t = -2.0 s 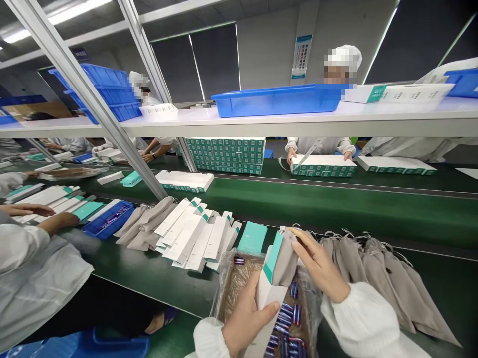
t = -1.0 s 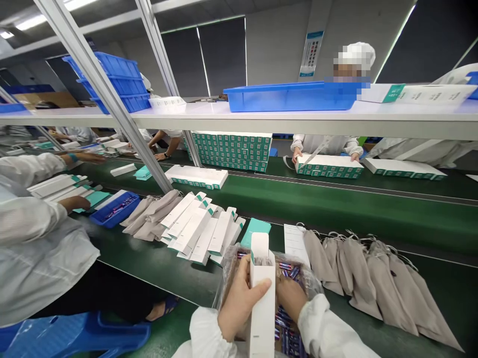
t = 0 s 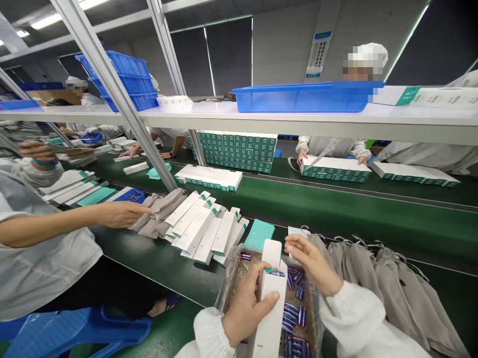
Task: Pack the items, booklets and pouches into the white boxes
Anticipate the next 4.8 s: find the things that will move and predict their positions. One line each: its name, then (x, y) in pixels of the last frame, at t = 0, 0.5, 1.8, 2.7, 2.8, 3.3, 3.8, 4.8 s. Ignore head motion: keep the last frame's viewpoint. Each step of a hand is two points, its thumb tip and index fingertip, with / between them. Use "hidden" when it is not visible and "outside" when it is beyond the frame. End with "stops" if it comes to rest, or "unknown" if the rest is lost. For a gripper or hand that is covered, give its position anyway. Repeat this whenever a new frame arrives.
white box with teal end: (270, 310) (269, 316) (272, 190) (281, 185) stops
teal booklet: (258, 235) (258, 235) (258, 235) (258, 235) (260, 229) (261, 229) (252, 227) (256, 278)
white leaflet: (299, 245) (299, 245) (299, 245) (299, 245) (299, 245) (299, 245) (300, 245) (300, 220)
right hand: (283, 251)/(278, 248) (273, 278)/(266, 267) (275, 196)/(274, 199) (274, 226)/(271, 222) (277, 228)/(274, 225) (300, 236)/(294, 229) (297, 234)/(293, 229) (306, 210)/(306, 209)

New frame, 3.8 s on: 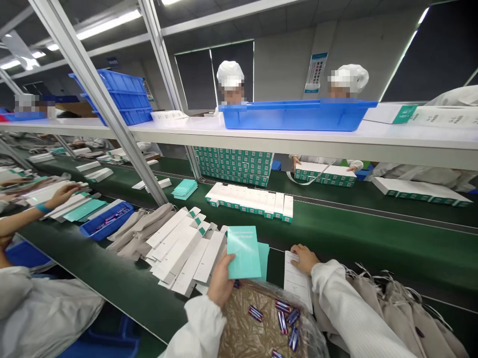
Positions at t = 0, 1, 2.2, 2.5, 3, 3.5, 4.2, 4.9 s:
teal booklet: (243, 252) (244, 317) (266, 336) (263, 318) (261, 311) (259, 333) (276, 319) (267, 330)
white leaflet: (297, 276) (296, 247) (244, 340) (241, 322) (274, 315) (255, 324) (276, 305) (281, 309)
grey drawstring pouch: hidden hidden hidden (348, 328) outside outside (278, 331) outside
left hand: (234, 254)/(238, 248) (234, 313)/(241, 303) (245, 323)/(252, 316) (242, 307)/(248, 297) (261, 332)/(280, 319) (260, 355)/(272, 328) outside/(260, 311) outside/(279, 318)
right hand: (294, 261)/(290, 254) (303, 235)/(302, 234) unknown

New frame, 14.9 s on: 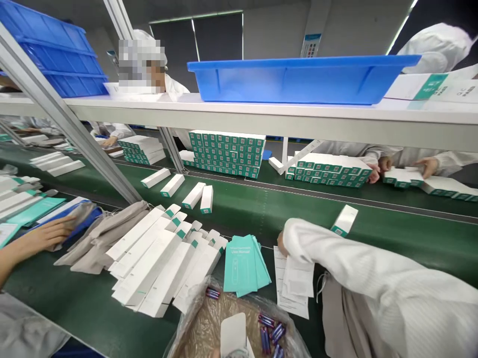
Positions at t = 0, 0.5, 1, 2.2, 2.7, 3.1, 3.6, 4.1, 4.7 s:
white box with teal end: (235, 340) outside hidden hidden hidden hidden hidden hidden hidden
stack of white leaflets: (284, 236) (289, 280) (287, 286) stops
left hand: (194, 302)/(161, 271) outside/(227, 336) outside/(252, 342) outside outside/(229, 331) outside/(226, 342) outside/(232, 343) outside outside

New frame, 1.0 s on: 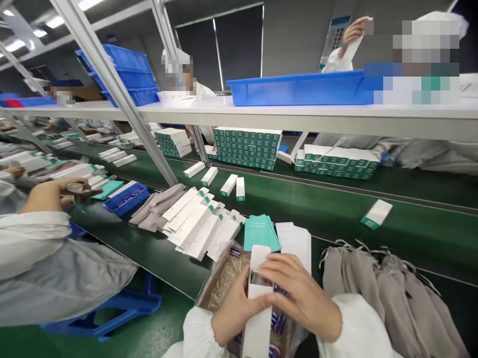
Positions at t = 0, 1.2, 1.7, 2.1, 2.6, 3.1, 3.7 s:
white box with teal end: (258, 313) (230, 327) (222, 321) (219, 329) (228, 347) (220, 350) (227, 350)
left hand: (273, 298)/(265, 266) (265, 308)/(262, 271) (253, 291)/(250, 260) (252, 300)/(248, 262) (262, 316)/(252, 263) (255, 310)/(254, 287) (260, 316)/(255, 282)
right hand: (268, 295)/(257, 277) (257, 287)/(256, 275) (283, 276)/(273, 268) (276, 318)/(264, 309) (258, 294)/(254, 287) (258, 281)/(259, 281) (254, 307)/(247, 288)

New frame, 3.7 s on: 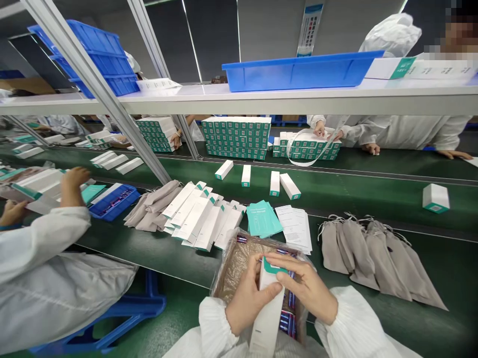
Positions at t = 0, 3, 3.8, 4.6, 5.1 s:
white box with teal end: (267, 306) (279, 171) stops
teal booklet: (260, 219) (259, 221) (263, 219) (295, 273) (292, 289)
white leaflet: hidden (296, 223) (292, 226) (283, 269) (278, 288)
left hand: (281, 283)/(269, 258) (253, 217)/(249, 217) (262, 220)/(253, 214) (274, 247)/(282, 252) (276, 272)/(280, 270)
right hand: (274, 277)/(264, 263) (300, 249)/(294, 250) (288, 217)/(282, 208) (282, 236)/(283, 242) (351, 241)/(353, 234)

